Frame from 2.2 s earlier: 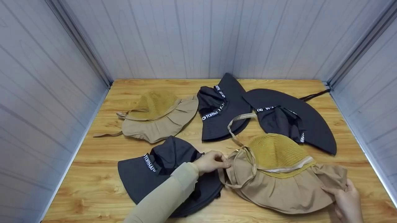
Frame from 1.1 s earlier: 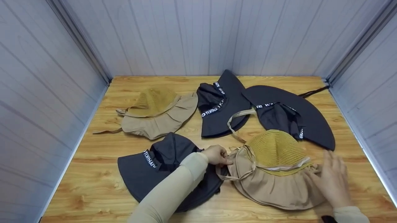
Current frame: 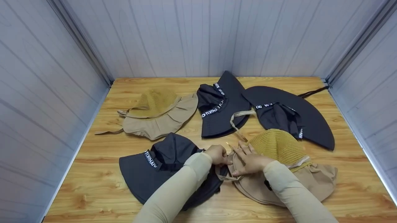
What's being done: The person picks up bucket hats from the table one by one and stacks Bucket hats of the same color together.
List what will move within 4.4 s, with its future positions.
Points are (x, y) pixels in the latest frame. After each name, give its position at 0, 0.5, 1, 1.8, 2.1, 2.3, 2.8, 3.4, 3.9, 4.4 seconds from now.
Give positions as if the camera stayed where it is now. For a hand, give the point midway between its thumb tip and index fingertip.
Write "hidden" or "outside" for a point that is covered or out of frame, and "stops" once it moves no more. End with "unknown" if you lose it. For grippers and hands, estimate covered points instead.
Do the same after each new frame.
tan bucket hat with yellow knit crown: (159, 115) (159, 115) (159, 115) (160, 112) (158, 113) (157, 113) (158, 112) (165, 109) (179, 107) (207, 114)
left hand: (226, 162) (218, 147) (146, 119) (147, 124) (150, 122) (145, 120) (147, 112) (154, 109) (168, 106) (186, 113)

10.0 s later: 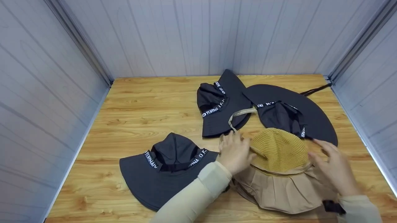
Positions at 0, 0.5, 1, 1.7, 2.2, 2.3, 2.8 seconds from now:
left hand: (249, 145) (265, 157) (261, 160) (259, 156) (216, 119) (209, 120) (207, 126)
right hand: (309, 144) (269, 149) (264, 152) (260, 149) stops

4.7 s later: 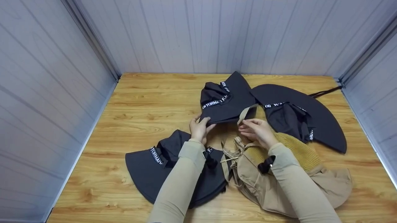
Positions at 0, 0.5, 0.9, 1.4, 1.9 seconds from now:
black bucket hat with lettered band: (228, 100) (227, 100) (227, 100) (226, 105) (223, 107)
left hand: (204, 114) (202, 114) (202, 114) (195, 115) (192, 112)
right hand: (241, 120) (241, 119) (243, 123) (248, 112) (245, 117)

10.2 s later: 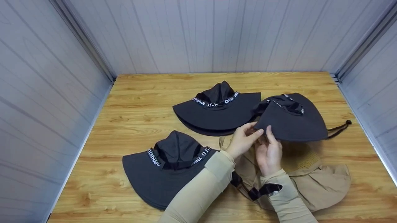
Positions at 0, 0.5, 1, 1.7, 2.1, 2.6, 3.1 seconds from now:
black bucket hat with lettered band: hidden (272, 114) (270, 119) (271, 117) (270, 115) (265, 111) (260, 111)

